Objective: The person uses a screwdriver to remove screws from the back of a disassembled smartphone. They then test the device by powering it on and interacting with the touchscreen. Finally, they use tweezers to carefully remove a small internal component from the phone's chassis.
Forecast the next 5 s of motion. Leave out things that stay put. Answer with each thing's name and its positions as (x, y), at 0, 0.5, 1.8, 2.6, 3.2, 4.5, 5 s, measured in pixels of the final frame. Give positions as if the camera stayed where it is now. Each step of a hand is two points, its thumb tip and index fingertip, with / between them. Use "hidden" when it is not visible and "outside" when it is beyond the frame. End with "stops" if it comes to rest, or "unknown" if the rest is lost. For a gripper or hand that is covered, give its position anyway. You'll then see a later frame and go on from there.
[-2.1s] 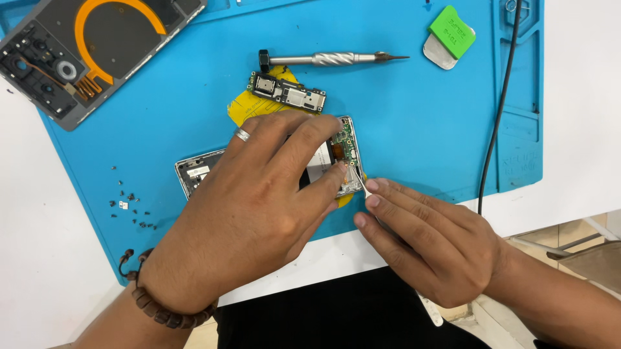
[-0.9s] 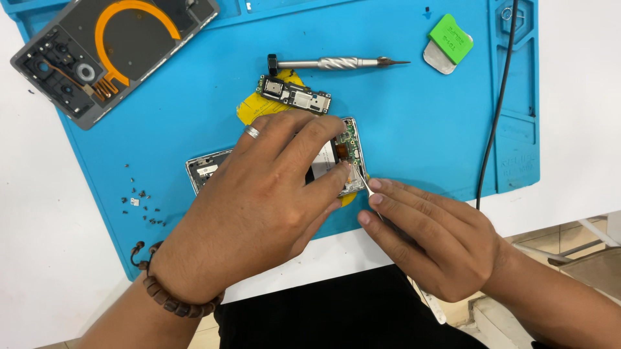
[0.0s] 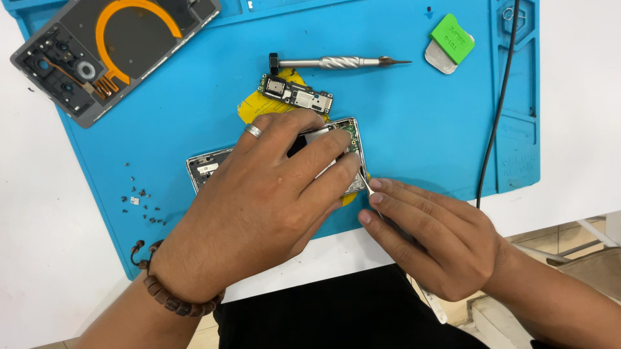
metal tweezers: (400, 245) (399, 242) (440, 40) (322, 20) (254, 50) (244, 71) (250, 73)
silver precision screwdriver: (339, 63) (339, 63) (339, 63) (339, 63) hidden hidden (325, 38)
left hand: (341, 187)/(354, 166) (349, 202)/(336, 164) (349, 199)/(337, 142) (353, 193)/(329, 144) (352, 194)/(331, 140) (345, 203)/(333, 145) (344, 205)/(331, 144)
right hand: (381, 234)/(365, 220) (376, 232)/(362, 220) (364, 104)/(364, 101) (312, 93)/(327, 91) (279, 105)/(324, 104) (282, 110)/(326, 115) (271, 109)/(329, 115)

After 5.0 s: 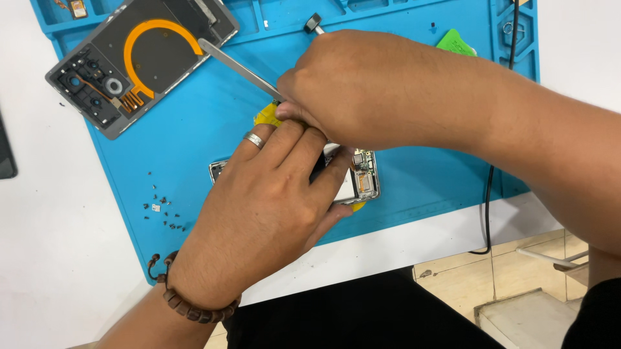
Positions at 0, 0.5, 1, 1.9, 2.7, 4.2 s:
metal tweezers: (266, 87) (267, 87) (290, 48) (368, 146) (489, 69) (392, 32)
silver precision screwdriver: (336, 54) (338, 53) (355, 67) stops
left hand: (355, 211)/(344, 153) (356, 209)/(346, 153) (360, 207)/(346, 154) (359, 211)/(362, 146) (372, 158)/(370, 138) (357, 218)/(335, 157)
right hand: (285, 120)/(340, 125) (290, 121)/(339, 124) (299, 97)/(354, 94) (378, 133)/(373, 133) (477, 78)/(482, 72) (368, 99)/(354, 87)

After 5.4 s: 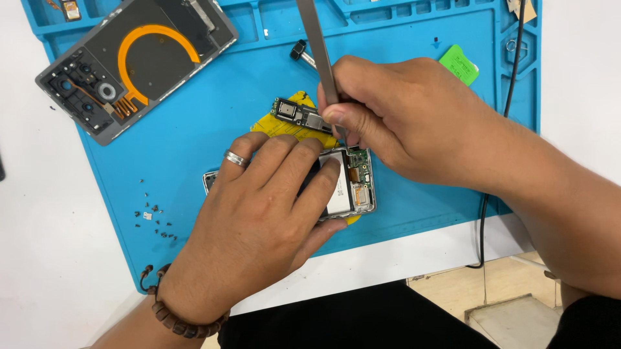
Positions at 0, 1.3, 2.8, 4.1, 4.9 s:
metal tweezers: (321, 56) (284, 69) (439, 60) (453, 87) (453, 87)
opened smartphone chassis: (290, 192) (290, 193) (341, 217) (310, 229) (319, 221)
black and silver phone speaker module: (305, 116) (305, 116) (349, 142) (345, 154) (356, 161)
left hand: (353, 221)/(332, 169) (349, 227)/(328, 177) (373, 281)/(371, 208) (378, 264)/(386, 210) (374, 257)/(383, 201)
right hand: (331, 120)/(340, 120) (309, 118)/(330, 111) (451, 104)/(468, 84) (386, 201)/(374, 179) outside

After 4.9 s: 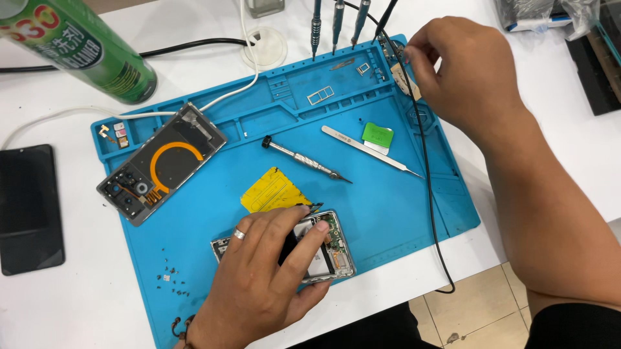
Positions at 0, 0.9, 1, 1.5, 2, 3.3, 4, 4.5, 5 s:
opened smartphone chassis: (285, 255) (298, 253) (291, 260) (279, 266) (278, 271) (275, 267) (268, 270) (284, 258) (305, 284)
green-handled metal pry tool: (377, 139) (379, 136) (375, 137) (370, 190) (352, 257) (341, 262) (334, 271) (385, 141) (417, 164)
black and silver phone speaker module: (309, 209) (313, 211) (308, 215) (308, 216) (307, 221) (304, 219) (301, 224) (317, 211) (322, 230)
left hand: (334, 280)/(324, 232) (329, 277)/(324, 233) (322, 287)/(318, 238) (310, 304)/(307, 244) (306, 304)/(308, 252) (308, 307)/(317, 249) (304, 305)/(309, 251) (334, 287)/(329, 234) (363, 311)/(360, 272)
right hand: (411, 56)/(414, 57) (384, 156)/(380, 124) (379, 158)/(379, 133) (373, 195)/(361, 193) (349, 260)/(342, 255) (359, 268)/(331, 251) (348, 273)/(324, 259) (384, 158)/(376, 133) outside

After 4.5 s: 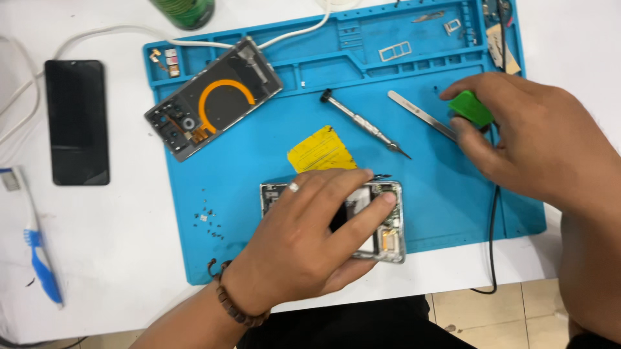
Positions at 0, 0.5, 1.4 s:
opened smartphone chassis: (333, 221) (347, 251) (329, 254)
green-handled metal pry tool: (469, 111) (504, 143) (504, 143)
black and silver phone speaker module: (378, 177) (378, 199) (378, 235)
left hand: (382, 261)/(390, 204) (401, 289)/(417, 252) (381, 285)/(394, 248)
right hand: (456, 132)/(452, 101) outside (424, 339)/(426, 311)

